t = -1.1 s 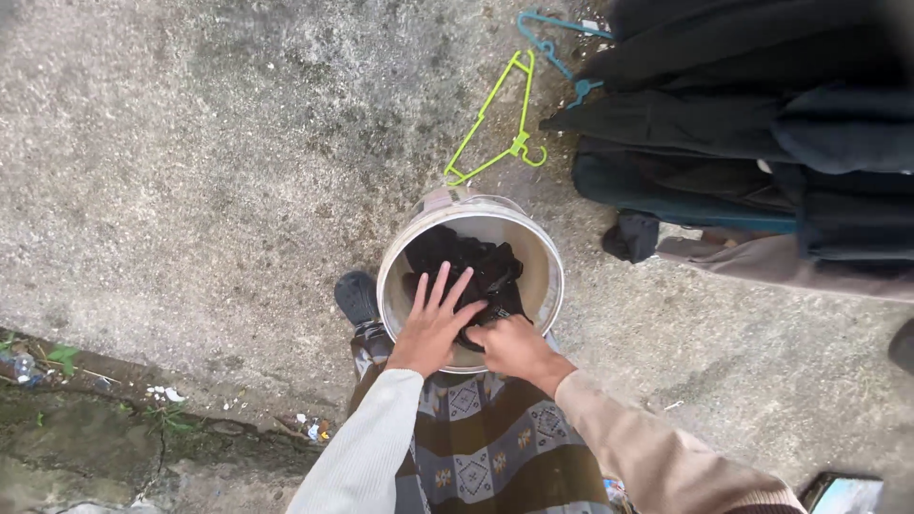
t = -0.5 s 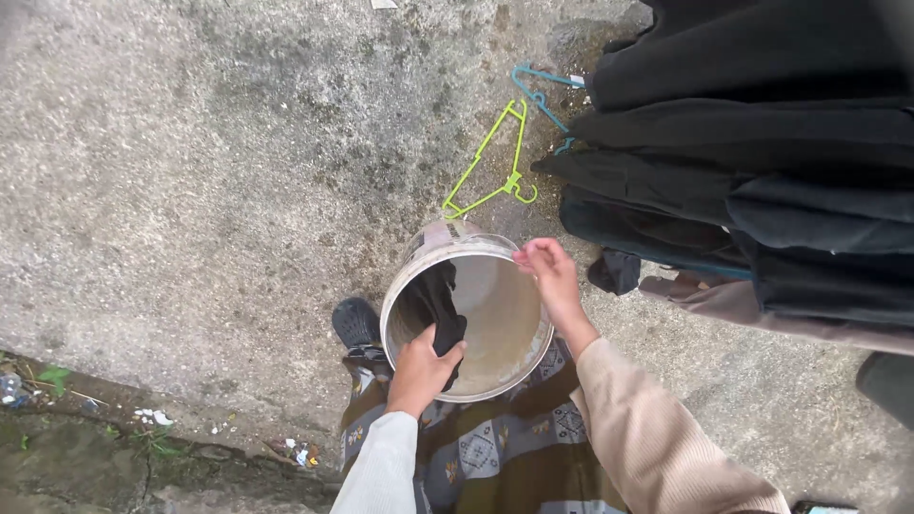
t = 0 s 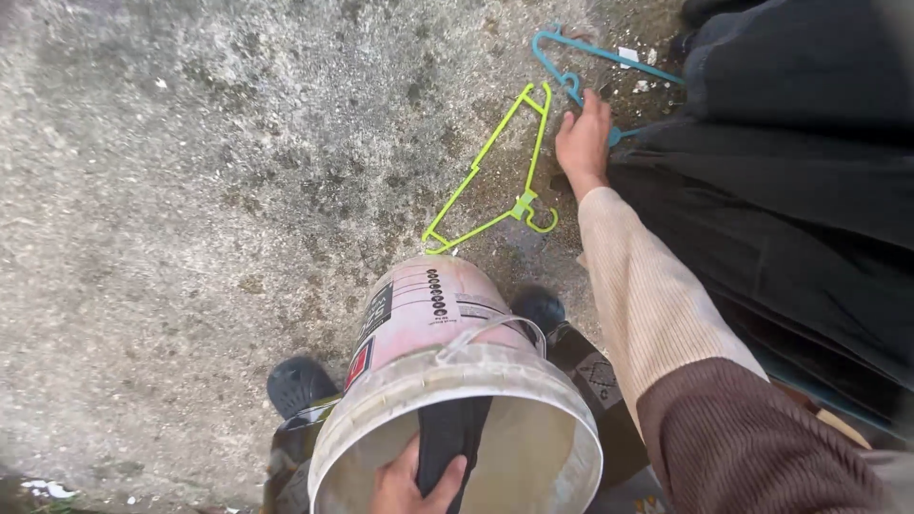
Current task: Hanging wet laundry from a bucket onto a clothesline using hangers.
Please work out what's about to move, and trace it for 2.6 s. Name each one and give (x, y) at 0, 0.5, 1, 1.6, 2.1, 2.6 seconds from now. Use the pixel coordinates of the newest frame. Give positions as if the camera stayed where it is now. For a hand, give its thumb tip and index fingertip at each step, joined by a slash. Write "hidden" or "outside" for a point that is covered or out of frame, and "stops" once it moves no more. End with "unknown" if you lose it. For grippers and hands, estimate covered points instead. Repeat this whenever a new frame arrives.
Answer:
blue plastic hanger: (614, 89) (601, 43) (481, 241) outside outside outside
wet black garment: (451, 440) (461, 419) outside outside hidden hidden
left hand: (462, 465)/(447, 417) (475, 452)/(461, 426) outside outside unknown
right hand: (570, 117)/(588, 92) (553, 80)/(564, 75) outside/(760, 439) unknown

